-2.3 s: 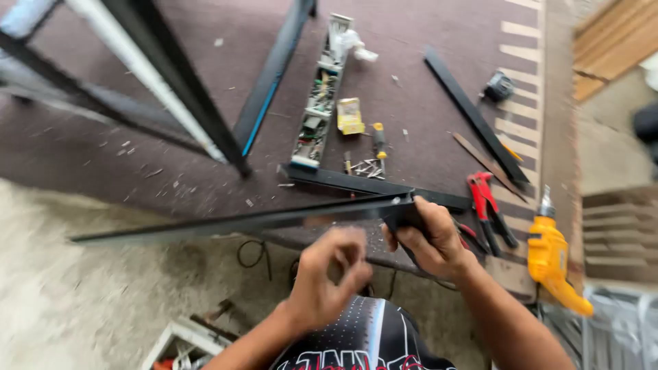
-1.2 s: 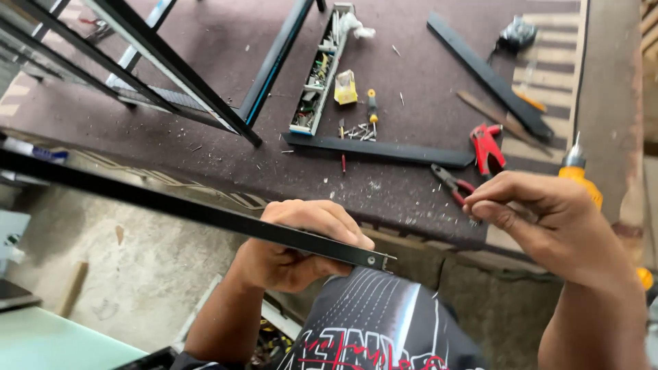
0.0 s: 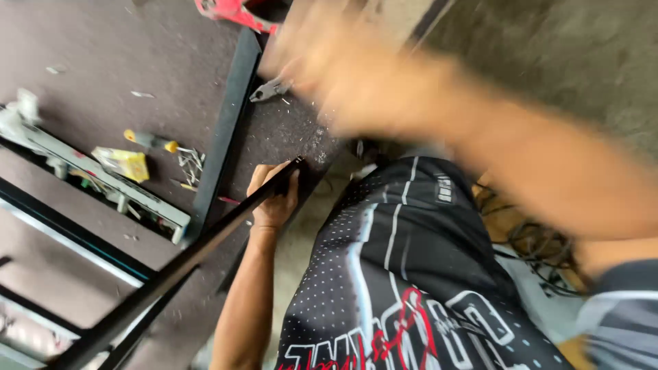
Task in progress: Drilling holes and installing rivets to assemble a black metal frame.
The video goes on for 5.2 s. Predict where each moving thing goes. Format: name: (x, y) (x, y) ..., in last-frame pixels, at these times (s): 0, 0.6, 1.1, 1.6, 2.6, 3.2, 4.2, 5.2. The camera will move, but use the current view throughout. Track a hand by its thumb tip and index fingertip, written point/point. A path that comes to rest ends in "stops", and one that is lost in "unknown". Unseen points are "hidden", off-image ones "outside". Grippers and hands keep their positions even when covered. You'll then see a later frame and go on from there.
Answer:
L-shaped black metal frame piece: (185, 262) (267, 265) (263, 262) (264, 267) (264, 269) (269, 262) (283, 251) (270, 269)
yellow electric drill: hidden hidden (391, 131) (375, 129) (369, 120) (371, 123) (367, 109) (355, 122)
left hand: (294, 175)/(288, 166) (286, 192)/(282, 173) (286, 189)/(280, 174) (286, 186)/(282, 176) (287, 183)/(282, 176) (286, 191)/(283, 175) stops

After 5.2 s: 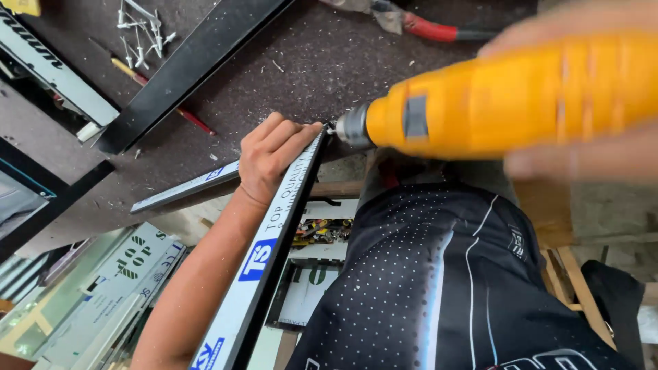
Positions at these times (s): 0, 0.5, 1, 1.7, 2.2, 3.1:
L-shaped black metal frame piece: (265, 252) (263, 259) (198, 280) (85, 268) (141, 284) (212, 262)
yellow electric drill: (514, 103) (508, 140) outside outside outside hidden
left hand: (316, 145)/(318, 120) (318, 146)/(323, 124) (312, 148)/(311, 130) (302, 149)/(295, 143) (302, 139)/(295, 129) (304, 161)/(307, 132)
right hand: (513, 152)/(493, 65) (527, 182)/(513, 108) outside outside (525, 93)/(597, 5) (214, 287)/(222, 242)

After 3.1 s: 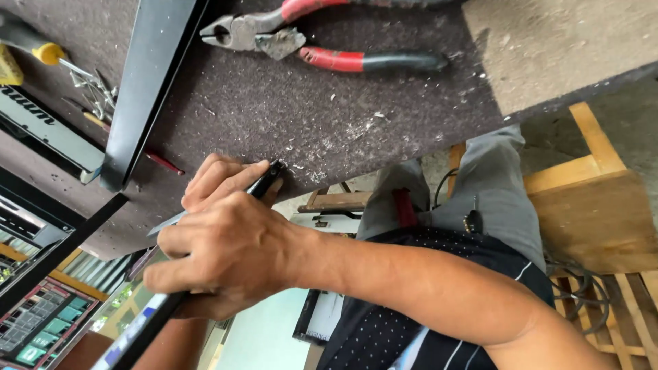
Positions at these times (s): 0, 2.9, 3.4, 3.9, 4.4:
L-shaped black metal frame piece: (164, 298) (188, 295) (208, 287) (219, 282) (231, 274)
yellow electric drill: hidden (550, 210) (499, 160) (505, 166) (527, 167)
right hand: (157, 323)/(167, 282) (576, 273)/(525, 179) (509, 218)/(478, 129) (525, 226)/(492, 134) (554, 228)/(514, 143)

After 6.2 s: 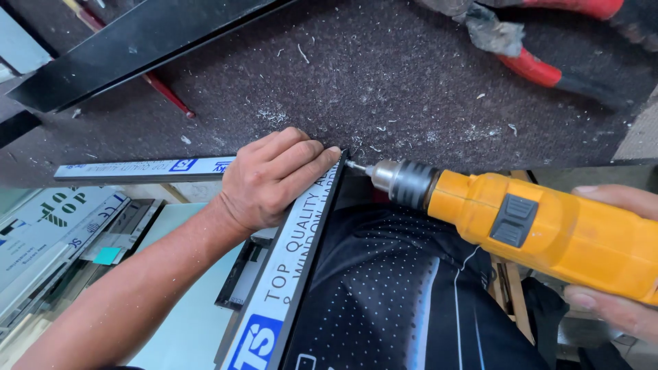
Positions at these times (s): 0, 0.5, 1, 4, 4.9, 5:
L-shaped black metal frame piece: (290, 262) (292, 252) (291, 258) (144, 325) (137, 289) (145, 282)
yellow electric drill: (550, 231) (552, 235) (549, 225) outside hidden hidden
small silver rivet: hidden hidden hidden hidden (267, 71) (355, 159)
left hand: (325, 184)/(337, 145) (324, 176)/(336, 143) (321, 177)/(335, 142) (314, 189)/(326, 161) (300, 173)/(304, 158) (302, 169)/(305, 155)
right hand: (570, 285)/(589, 197) (572, 282)/(591, 194) (572, 278)/(571, 187) unknown

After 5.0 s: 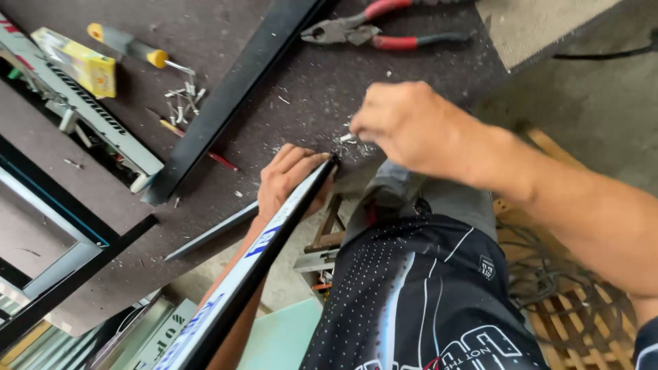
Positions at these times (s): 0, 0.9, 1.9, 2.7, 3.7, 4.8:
L-shaped black metal frame piece: (252, 262) (243, 273) (205, 277) (218, 257) (264, 282) (304, 263)
red hand rivet gun: hidden hidden hidden outside (436, 169) (403, 174)
small silver rivet: (347, 137) hidden hidden (343, 144) (355, 151) hidden
left hand: (329, 169)/(326, 157) (330, 168)/(325, 155) (331, 166)/(329, 155) (339, 153)/(333, 144) (341, 169)/(338, 154) (335, 169)/(333, 150)
right hand: (362, 135)/(357, 130) (355, 159)/(354, 156) (349, 155)/(346, 152) outside (426, 150)/(437, 163) (393, 178)/(410, 185)

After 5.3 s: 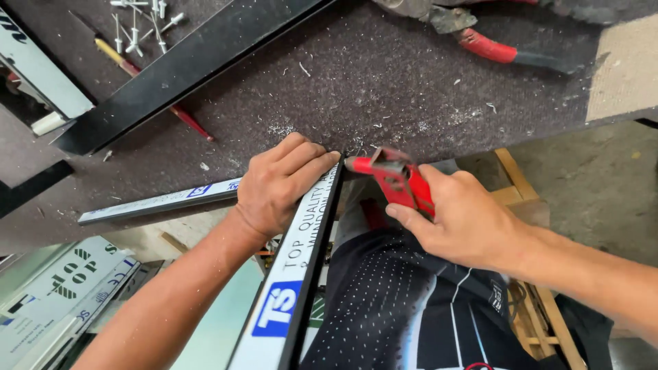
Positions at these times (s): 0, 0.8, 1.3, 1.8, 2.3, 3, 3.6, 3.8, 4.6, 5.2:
L-shaped black metal frame piece: (293, 267) (202, 284) (186, 140) (311, 124) (313, 125) (195, 29) (23, 200) (120, 258) (203, 271) (167, 274)
red hand rivet gun: (406, 190) (410, 226) (452, 239) (445, 263) (430, 255) (428, 211) (401, 197) (387, 209) (398, 210) (390, 217)
left hand: (339, 196)/(336, 152) (334, 181)/(340, 161) (354, 161)/(362, 146) (344, 138)/(338, 129) (336, 146)/(320, 125) (341, 136)/(324, 118) (327, 136)/(325, 121) (317, 149)/(320, 132) (315, 173)/(320, 140) (314, 163)/(323, 146)
right hand: (392, 205)/(412, 203) (388, 210)/(403, 233) (440, 250)/(399, 226) (429, 240)/(407, 237) (411, 252)/(384, 239) (418, 211)/(385, 209) (385, 232)/(364, 218) (367, 251)/(357, 233) (398, 238)/(384, 222) (380, 248)/(386, 210)

